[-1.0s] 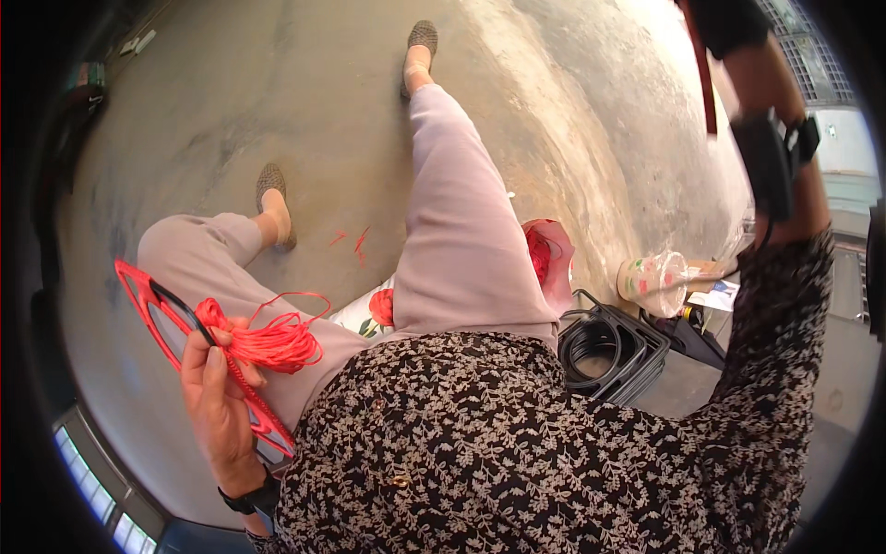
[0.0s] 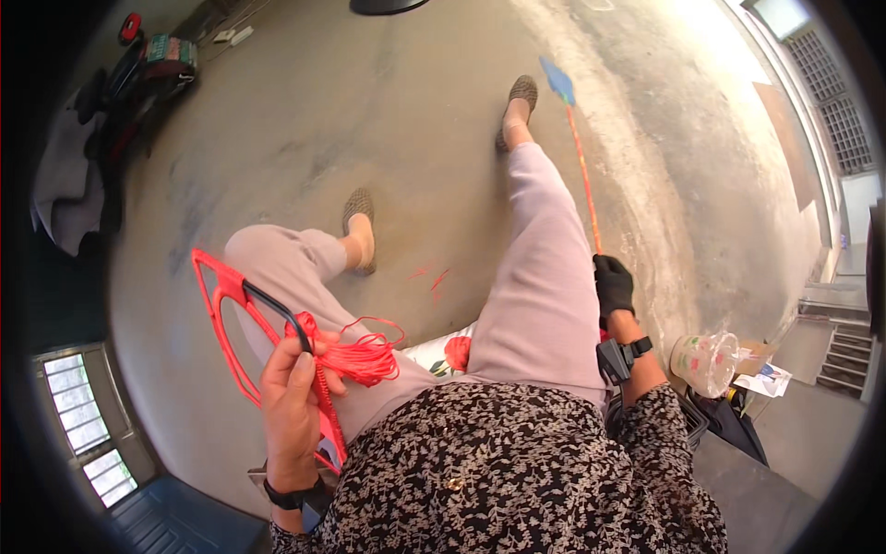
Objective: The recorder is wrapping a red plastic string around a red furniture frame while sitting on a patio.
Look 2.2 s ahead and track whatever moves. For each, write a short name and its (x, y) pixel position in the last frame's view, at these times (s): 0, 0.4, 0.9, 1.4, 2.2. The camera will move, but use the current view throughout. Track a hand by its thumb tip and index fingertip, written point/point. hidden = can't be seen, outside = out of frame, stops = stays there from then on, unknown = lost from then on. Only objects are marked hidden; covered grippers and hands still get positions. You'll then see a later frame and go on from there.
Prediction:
red string-wrapped furniture frame: (263, 353) (257, 353) (275, 340) (271, 343) (259, 356)
bundle of red plastic string: (357, 359) (357, 360) (401, 349) (395, 368) (372, 377)
blue fly swatter with orange handle: (580, 163) (575, 165) hidden hidden (632, 195)
left hand: (307, 355)/(321, 346) (323, 347)/(338, 335) (412, 358)/(421, 348) (401, 385)/(413, 366) (348, 379)/(357, 357)
right hand: (598, 257)/(594, 258) (603, 288)/(606, 288) (500, 269)/(505, 266) (613, 285)/(617, 283) (629, 276)/(628, 274)

